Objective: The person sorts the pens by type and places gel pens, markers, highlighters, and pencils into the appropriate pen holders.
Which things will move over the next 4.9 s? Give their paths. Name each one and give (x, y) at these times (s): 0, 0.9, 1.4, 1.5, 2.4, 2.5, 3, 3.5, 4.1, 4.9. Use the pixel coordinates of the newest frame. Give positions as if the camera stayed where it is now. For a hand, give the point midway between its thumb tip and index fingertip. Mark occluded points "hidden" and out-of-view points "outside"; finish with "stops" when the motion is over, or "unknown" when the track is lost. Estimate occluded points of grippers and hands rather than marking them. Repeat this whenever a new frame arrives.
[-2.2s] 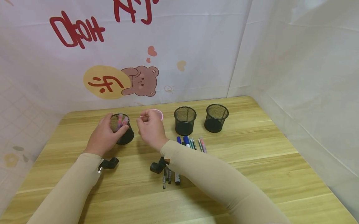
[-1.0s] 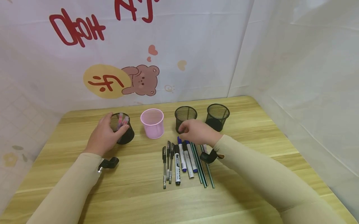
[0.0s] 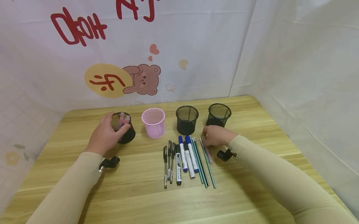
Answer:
light purple highlighter: (208, 153) (212, 153) (212, 151) (212, 151) (197, 135) (194, 133) (186, 124) (175, 119) (162, 116) (143, 112)
right hand: (204, 140) (205, 140) (205, 137) (204, 136) (195, 125) (194, 123) (187, 115) (177, 110) (167, 105) (150, 101)

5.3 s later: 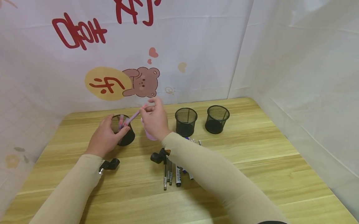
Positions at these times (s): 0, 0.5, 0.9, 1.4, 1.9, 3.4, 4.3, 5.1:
light purple highlighter: (135, 115) (129, 120) (127, 122) (126, 124) (126, 124) (126, 123) (126, 123) hidden
left hand: (120, 121) (120, 120) (119, 121) (120, 120) (119, 121) (120, 120) (121, 119) (150, 116)
right hand: (143, 105) (136, 108) (134, 111) (133, 113) (133, 115) (171, 126) (198, 138) (201, 144)

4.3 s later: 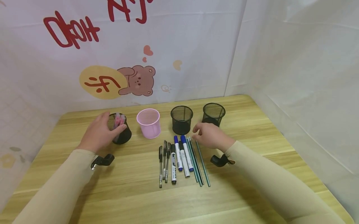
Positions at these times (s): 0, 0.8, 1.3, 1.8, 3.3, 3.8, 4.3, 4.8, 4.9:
green striped pencil: (203, 162) (203, 162) (202, 161) (204, 161) (203, 152) (196, 142) (190, 133) (188, 118) (187, 115)
left hand: (117, 118) (145, 115) (151, 115) stops
right hand: (194, 136) (197, 141) (197, 144) (199, 144) (198, 132) (199, 120) (199, 110) (202, 101) (202, 99)

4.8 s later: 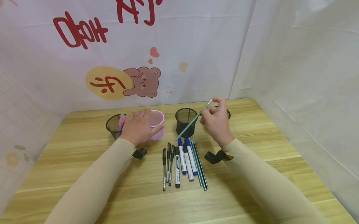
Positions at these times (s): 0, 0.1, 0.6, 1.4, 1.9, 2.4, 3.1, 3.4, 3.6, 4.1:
green striped pencil: (194, 121) (193, 118) (188, 107) (176, 109) (170, 113) (164, 118) (160, 121) stops
right hand: (207, 104) (208, 103) (205, 96) (193, 99) (185, 103) (179, 106) (174, 110) (174, 111) (174, 112) (183, 125)

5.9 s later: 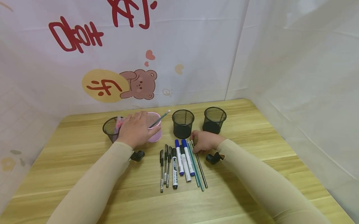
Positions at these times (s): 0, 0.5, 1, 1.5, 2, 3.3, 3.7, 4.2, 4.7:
black striped pencil: (199, 164) (200, 164) (200, 163) (200, 163) (200, 164) (199, 154) (195, 148) (187, 139) (184, 131)
right hand: (193, 148) (193, 148) (194, 147) (194, 146) (194, 146) (196, 131) (197, 127) (198, 119) (198, 114)

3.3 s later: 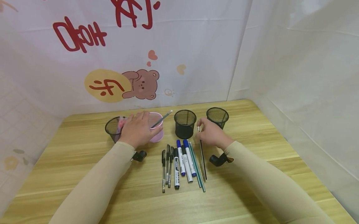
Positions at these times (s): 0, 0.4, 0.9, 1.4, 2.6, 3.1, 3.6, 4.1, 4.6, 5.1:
black striped pencil: (203, 154) (199, 148) (192, 139) (188, 132) (186, 114) (185, 109) (180, 110) (175, 113) (170, 115) (165, 119)
right hand: (198, 131) (199, 127) (200, 119) (200, 114) (204, 101) (204, 99) (198, 100) (191, 103) (186, 105) (180, 108)

